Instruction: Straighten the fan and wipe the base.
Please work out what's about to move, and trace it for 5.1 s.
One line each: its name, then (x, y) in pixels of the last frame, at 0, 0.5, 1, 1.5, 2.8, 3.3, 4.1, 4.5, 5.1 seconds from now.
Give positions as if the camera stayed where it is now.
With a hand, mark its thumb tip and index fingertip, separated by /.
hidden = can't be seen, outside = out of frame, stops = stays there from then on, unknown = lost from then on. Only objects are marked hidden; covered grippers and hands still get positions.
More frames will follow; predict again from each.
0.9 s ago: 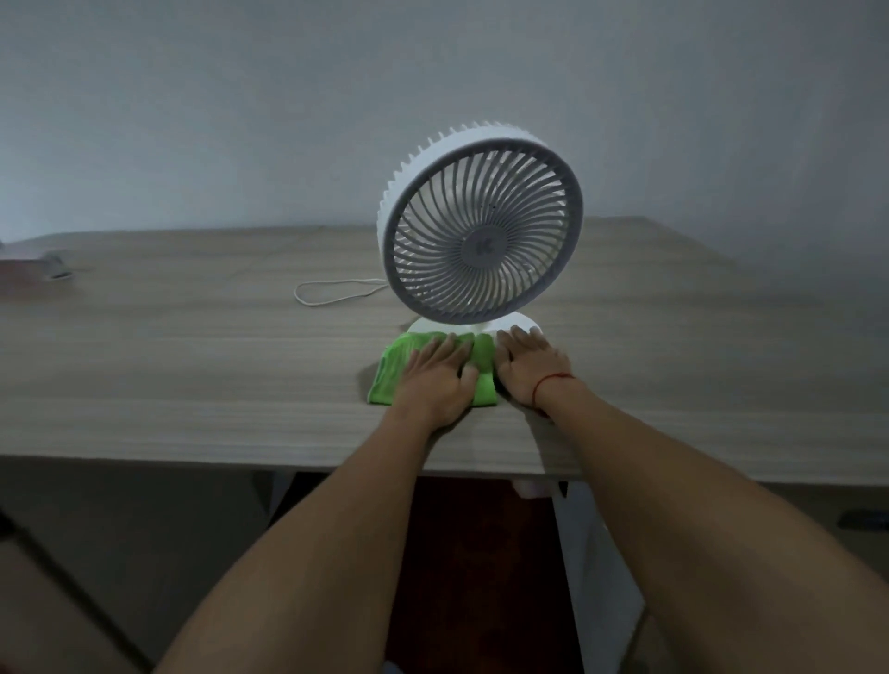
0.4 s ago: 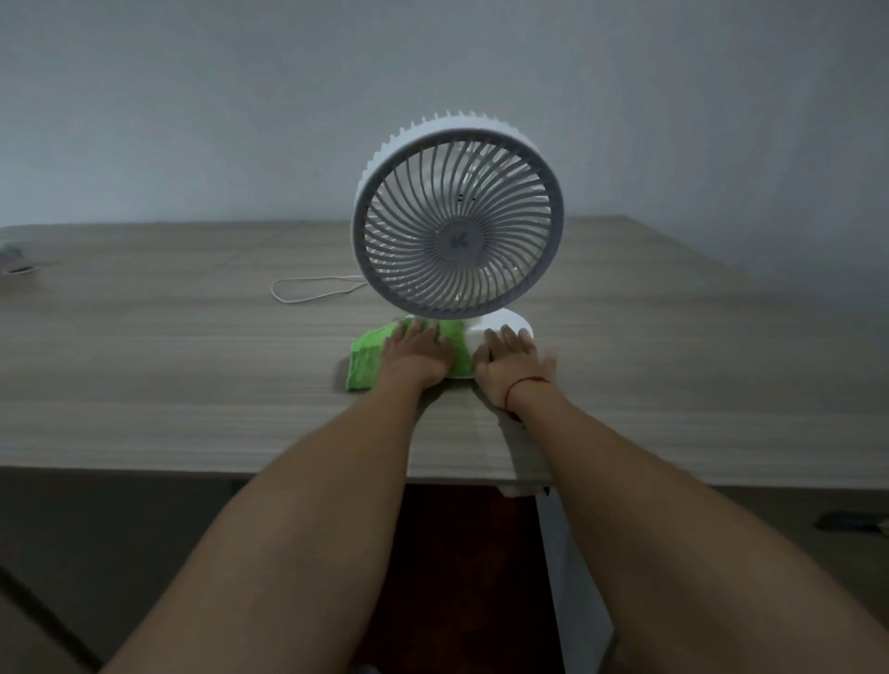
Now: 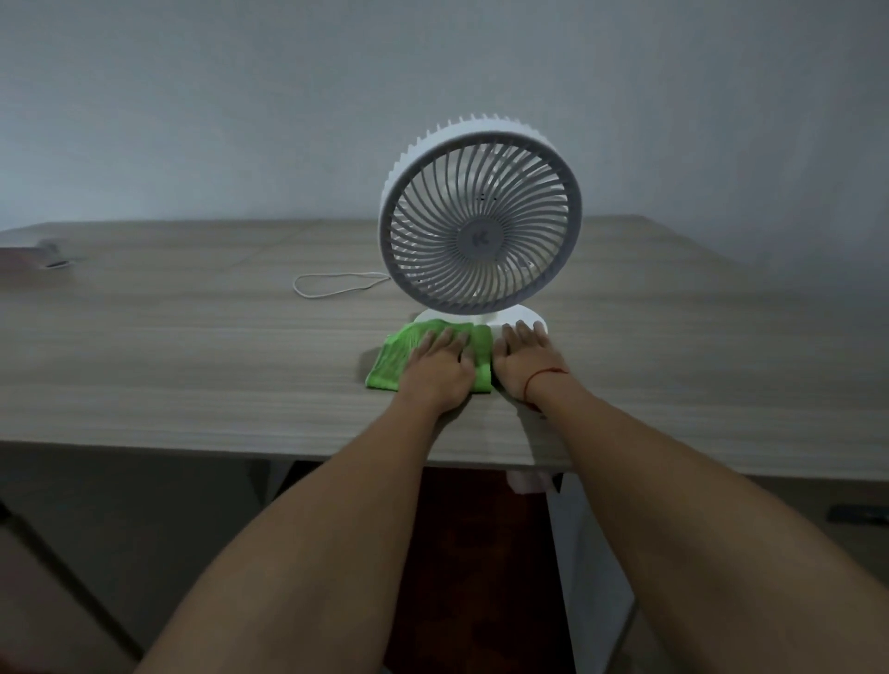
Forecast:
green cloth: (429, 356) (417, 335) (428, 349) (415, 333) (449, 366) (444, 363) (503, 354) (510, 357) (520, 345)
left hand: (465, 349)/(462, 332) (447, 320)/(446, 315) (461, 351)/(463, 332) (442, 319)/(440, 314) (425, 357)/(388, 348) (420, 350)/(397, 331) (459, 331)/(425, 319) (420, 324)/(408, 340) (422, 326)/(410, 333)
right hand: (500, 341)/(511, 325) (490, 346)/(499, 327) (490, 345)/(499, 327) (500, 342)/(500, 337) (462, 355)/(501, 342) (472, 355)/(476, 337) (557, 332)/(548, 316) (462, 338)/(508, 320) (499, 316)/(508, 323)

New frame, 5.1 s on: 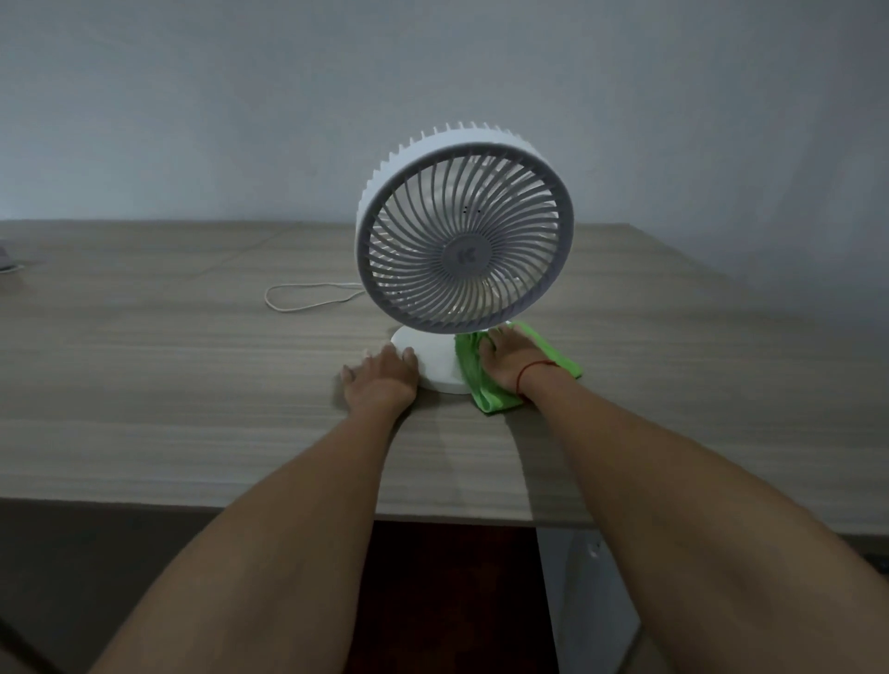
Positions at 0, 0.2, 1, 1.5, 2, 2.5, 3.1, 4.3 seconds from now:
green cloth: (510, 368) (507, 360) (507, 373) (493, 382) (486, 383) (477, 389) (471, 398) (263, 412)
left hand: (405, 348)/(391, 355) (404, 348)/(389, 351) (403, 351)/(398, 337) (405, 349)/(397, 336) (402, 355)/(394, 335) (430, 352)/(393, 384) (446, 375)/(418, 367) (236, 381)/(221, 388)
right hand: (487, 337)/(497, 343) (489, 325)/(492, 328) (461, 355)/(483, 354) (480, 354)/(481, 361) (457, 362)/(456, 349) (502, 366)/(525, 352) (485, 382)/(504, 384) (286, 406)/(298, 395)

